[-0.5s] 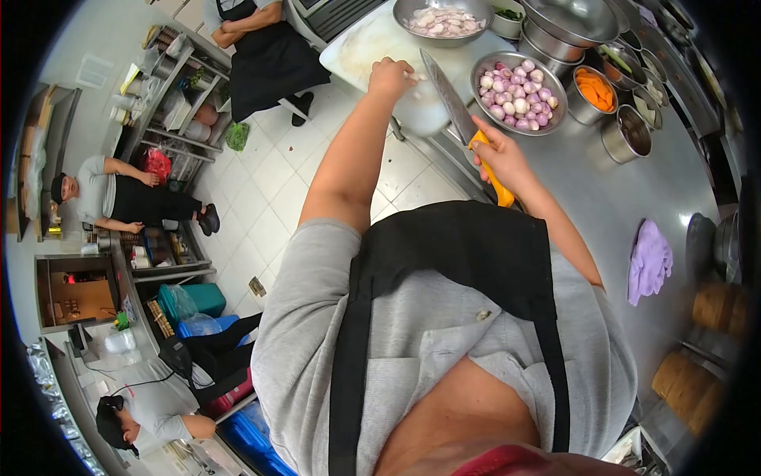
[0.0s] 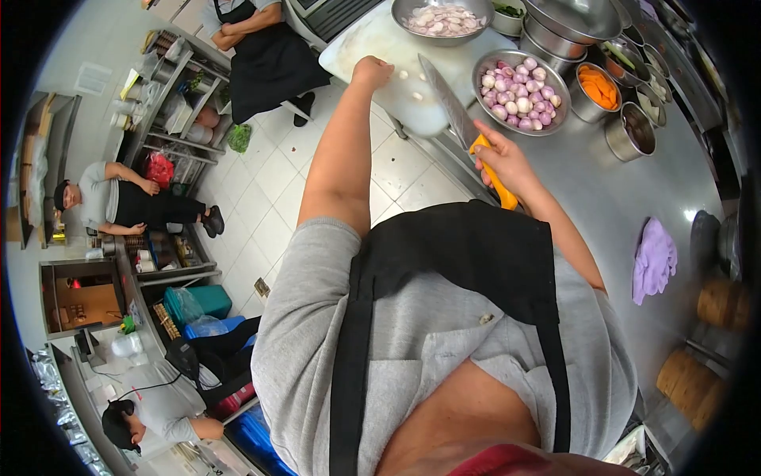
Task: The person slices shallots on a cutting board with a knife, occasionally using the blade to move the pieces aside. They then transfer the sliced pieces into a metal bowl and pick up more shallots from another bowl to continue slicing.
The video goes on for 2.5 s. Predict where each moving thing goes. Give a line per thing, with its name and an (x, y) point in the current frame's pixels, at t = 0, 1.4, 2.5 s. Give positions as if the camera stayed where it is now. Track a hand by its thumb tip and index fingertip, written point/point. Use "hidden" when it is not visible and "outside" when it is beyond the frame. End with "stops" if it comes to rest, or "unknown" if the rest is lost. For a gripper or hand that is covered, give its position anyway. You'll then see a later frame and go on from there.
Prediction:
small shallot piece: (391, 70) hidden (407, 78)
left hand: (395, 66)/(387, 68) (422, 59)/(420, 55) (406, 73)/(406, 70)

